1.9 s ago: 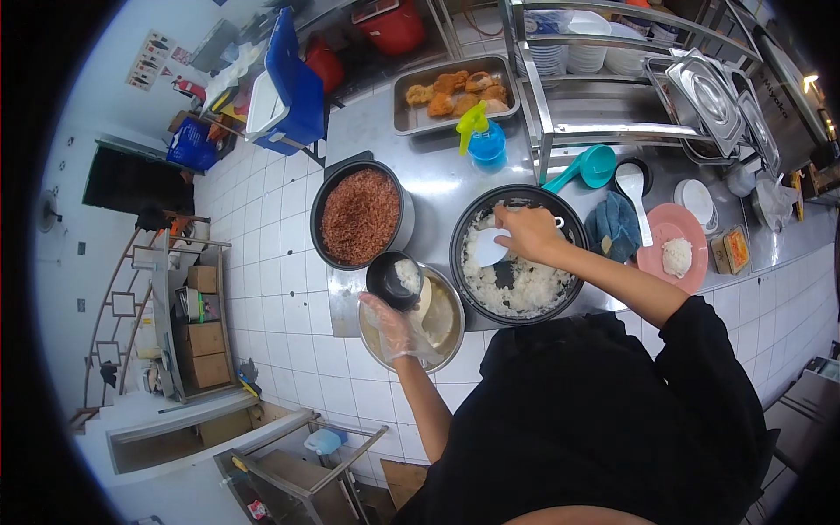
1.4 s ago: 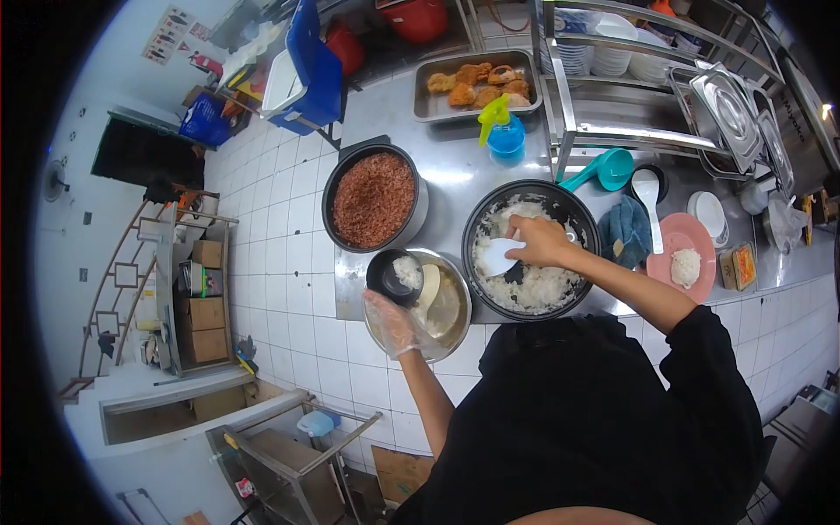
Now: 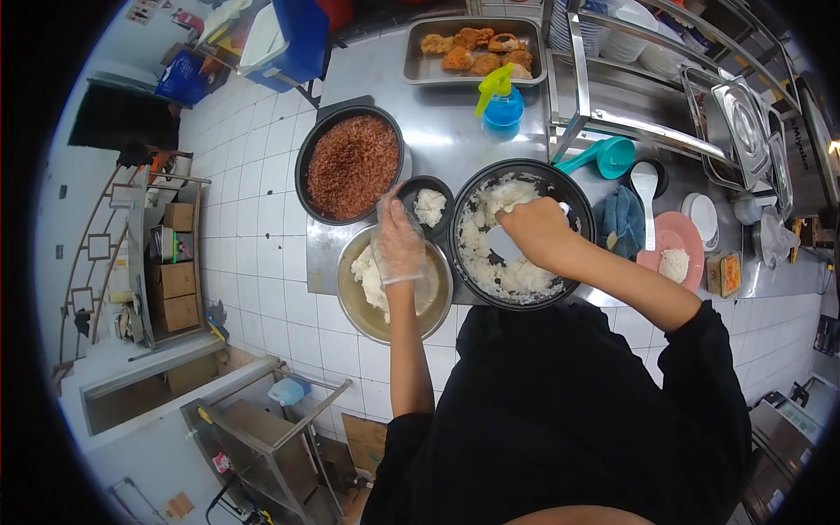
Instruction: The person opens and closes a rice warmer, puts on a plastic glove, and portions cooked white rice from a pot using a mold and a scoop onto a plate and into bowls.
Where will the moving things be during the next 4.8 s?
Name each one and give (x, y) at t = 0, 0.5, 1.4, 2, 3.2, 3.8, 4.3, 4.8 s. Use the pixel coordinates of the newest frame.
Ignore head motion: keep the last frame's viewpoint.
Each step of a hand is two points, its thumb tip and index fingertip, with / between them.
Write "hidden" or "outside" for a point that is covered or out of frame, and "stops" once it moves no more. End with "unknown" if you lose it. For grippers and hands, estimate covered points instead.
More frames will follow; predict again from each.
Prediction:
small black bowl mold: (425, 206) (432, 203) (444, 197) (460, 213) (493, 229) (427, 262) (383, 301) (406, 267)
pale blue-white rice paddle: (505, 240) (488, 260) (563, 206) (576, 263) (630, 229) (620, 236) (616, 235) (629, 231)
left hand: (395, 203)/(398, 190) (409, 202)/(412, 188) (423, 189)/(427, 179) (436, 204)/(440, 191) (461, 238)/(457, 217) (408, 258)/(438, 230) (395, 292)/(396, 260) (429, 260)/(433, 224)
right hand: (517, 233)/(510, 224) (509, 275)/(501, 260) (526, 220)/(515, 207) (609, 282)/(599, 280) (648, 239)/(644, 223) (639, 245)/(635, 231) (636, 244)/(632, 226) (638, 241)/(638, 224)

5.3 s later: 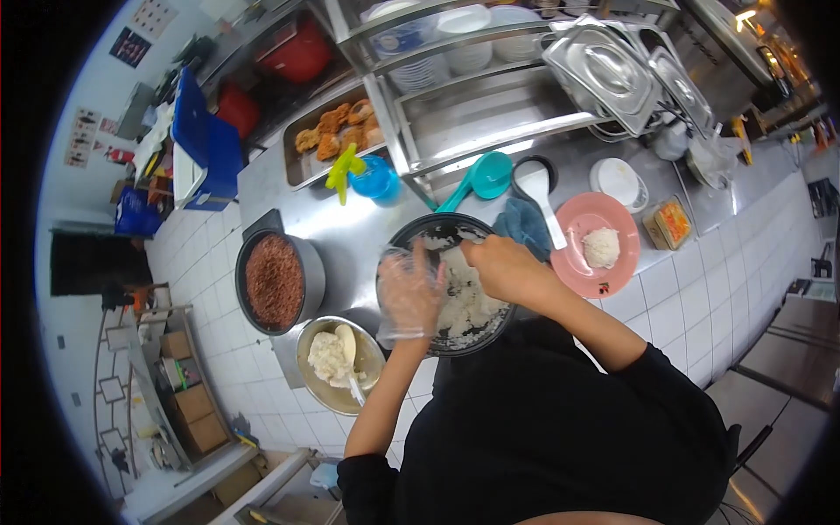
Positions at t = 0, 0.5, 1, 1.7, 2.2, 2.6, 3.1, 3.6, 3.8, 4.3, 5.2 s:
small black bowl mold: (404, 273) (419, 271) (417, 263) (601, 242) (599, 230) (394, 278) (341, 301) (410, 290) (415, 296) (433, 307) (445, 305)
pale blue-white rice paddle: (469, 267) (456, 267) (467, 268) (642, 261) (654, 240) (442, 257) (428, 286) (455, 253) (434, 258) (452, 273) (462, 266)
left hand: (440, 265)/(414, 241) (442, 260)/(422, 257) (426, 274)/(403, 246) (604, 257)/(601, 221) (598, 260)/(596, 216) (414, 294)/(369, 269) (354, 314)/(319, 296) (439, 301)/(404, 275) (432, 302)/(414, 287) (455, 319)/(429, 312) (467, 316)/(439, 311)
right hand: (488, 268)/(474, 256) (469, 268)/(453, 269) (494, 311)/(463, 310) (655, 285)/(647, 273) (673, 279)/(667, 263) (483, 280)/(466, 274) (446, 309)/(430, 307) (488, 260)/(467, 250) (467, 261)/(445, 252) (468, 284)/(448, 279) (465, 270)/(453, 264)

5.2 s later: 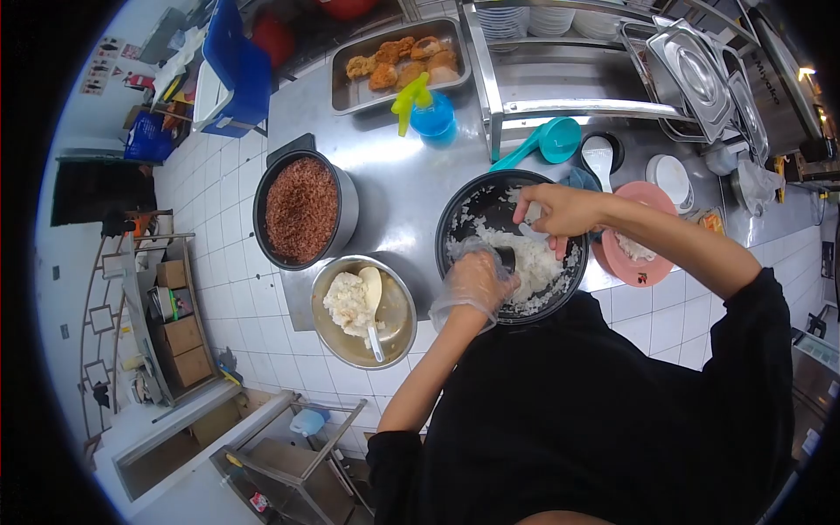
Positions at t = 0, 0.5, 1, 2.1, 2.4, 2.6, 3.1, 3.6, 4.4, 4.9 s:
small black bowl mold: (496, 262) (499, 264) (502, 269) (343, 326) (349, 313) (445, 261) (502, 230) (522, 271) (670, 234) (653, 235)
pale blue-white rice paddle: (532, 223) (540, 258) (536, 269) (373, 283) (524, 236) (556, 236) (531, 237) (565, 272) (690, 268) (681, 268)
left hand: (519, 278)/(487, 268) (524, 278)/(488, 270) (521, 288)/(489, 269) (367, 338)/(337, 334) (384, 328)/(346, 319) (466, 292)/(420, 270) (518, 258)/(493, 236) (534, 296)/(505, 275) (660, 261)/(659, 221) (658, 262)/(663, 242)
right hand: (535, 228)/(521, 220) (545, 261)/(531, 254) (549, 271)/(527, 257) (416, 302)/(387, 291) (562, 245)/(535, 221) (582, 237)/(561, 214) (554, 235)/(531, 231) (569, 264)/(558, 254) (685, 283)/(692, 265) (685, 294)/(694, 277)

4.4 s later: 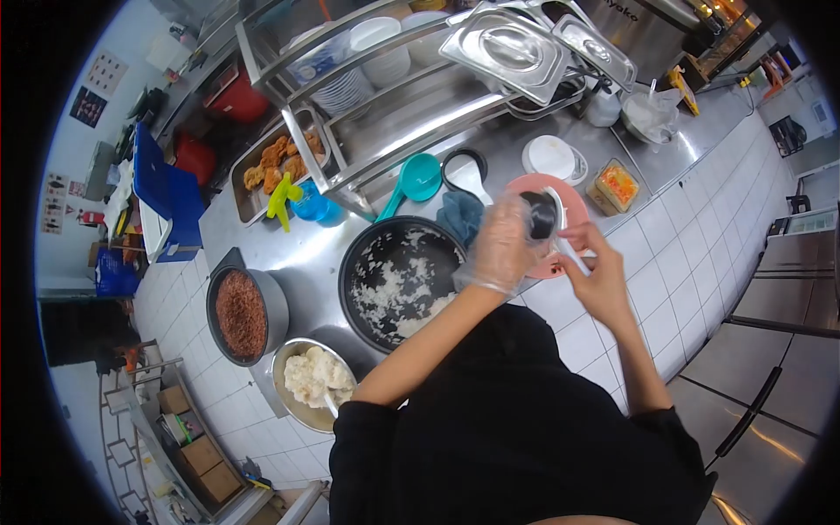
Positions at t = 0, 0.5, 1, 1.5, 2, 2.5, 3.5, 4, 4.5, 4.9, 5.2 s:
small black bowl mold: (538, 215) (539, 222) (437, 209) (331, 264) (340, 248) (339, 247) (337, 247) (336, 246) (334, 246) (339, 242) (341, 242)
pale blue-white rice paddle: (563, 240) (587, 238) (553, 198) (380, 262) (391, 310) (548, 240) (396, 293) (403, 317) (416, 256) (563, 211) (511, 197)
left hand: (541, 246)/(518, 210) (558, 244)/(552, 223) (456, 246)/(412, 221) (337, 279)/(321, 261) (345, 266)/(330, 244) (344, 265)/(331, 244) (344, 265)/(329, 242) (344, 264)/(329, 240) (341, 267)/(323, 243) (341, 261)/(325, 239) (346, 259)/(330, 238)
right hand: (565, 257)/(563, 236) (603, 261)/(604, 240) (585, 228)/(584, 211) (417, 281)/(392, 261) (436, 315)/(405, 306) (583, 251)/(574, 233) (412, 282)/(403, 278) (412, 309)/(405, 302) (436, 244)/(438, 231) (588, 232)/(584, 220) (536, 227)/(526, 209)

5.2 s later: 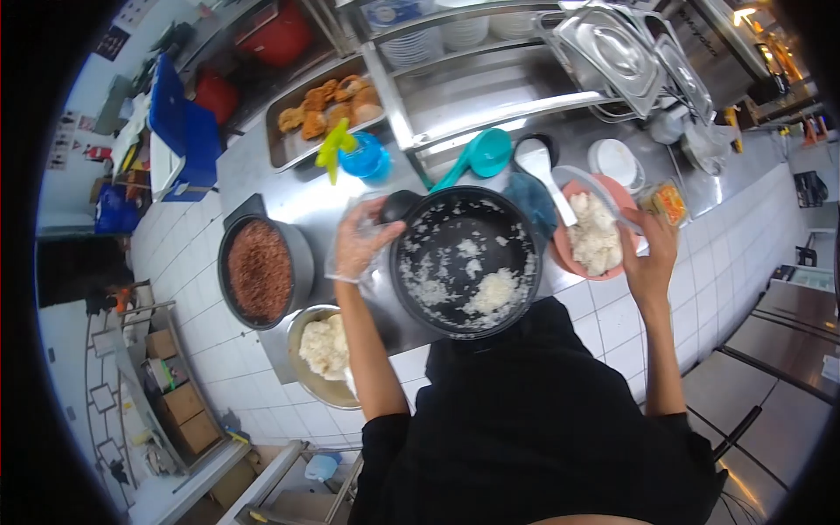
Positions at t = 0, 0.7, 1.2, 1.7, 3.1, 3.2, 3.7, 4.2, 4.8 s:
small black bowl mold: (400, 207) (412, 201) (413, 199) (415, 197) (413, 196) (413, 196) (380, 201) (254, 396) (345, 274)
pale blue-white rice paddle: (604, 201) (423, 240) (425, 275) (428, 254) (468, 283) (457, 282) (451, 273) (314, 332) (425, 260)
left hand: (404, 227)/(386, 201) (412, 219)/(401, 195) (414, 219)/(403, 196) (416, 215)/(408, 192) (420, 213)/(409, 192) (420, 213)/(410, 192) (390, 217)/(366, 198) (255, 423)/(252, 405) (355, 288)/(327, 280)
right hand: (620, 235)/(617, 217) (459, 234)/(445, 235) (446, 267)/(444, 268) (452, 276)/(444, 269) (478, 275)/(477, 270) (468, 276)/(469, 271) (464, 262)/(461, 257) (354, 326)/(335, 322) (458, 265)/(436, 257)

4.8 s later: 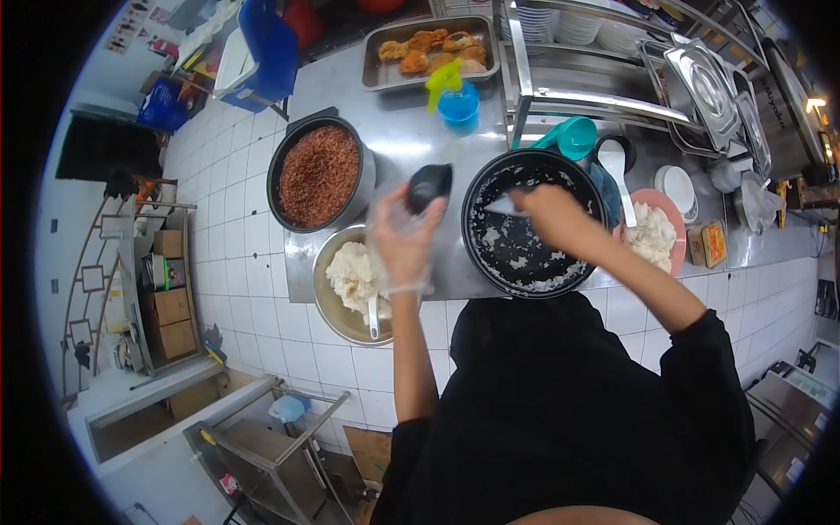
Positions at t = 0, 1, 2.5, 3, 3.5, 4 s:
small black bowl mold: (428, 188) (483, 161) (289, 253) (406, 235) (497, 197) (464, 288)
pale blue-white rice paddle: (503, 206) (544, 205) (405, 240) (605, 154) (669, 216) (676, 216)
left hand: (434, 204)/(404, 190) (494, 175)/(469, 153) (272, 276)/(272, 269) (377, 241)/(362, 224) (484, 193)/(460, 187) (448, 284)/(438, 289)
right hand: (533, 220)/(514, 207) (565, 224)/(558, 219) (430, 228)/(428, 220) (628, 192)/(633, 176) (679, 246)/(686, 235) (592, 181)/(585, 168)

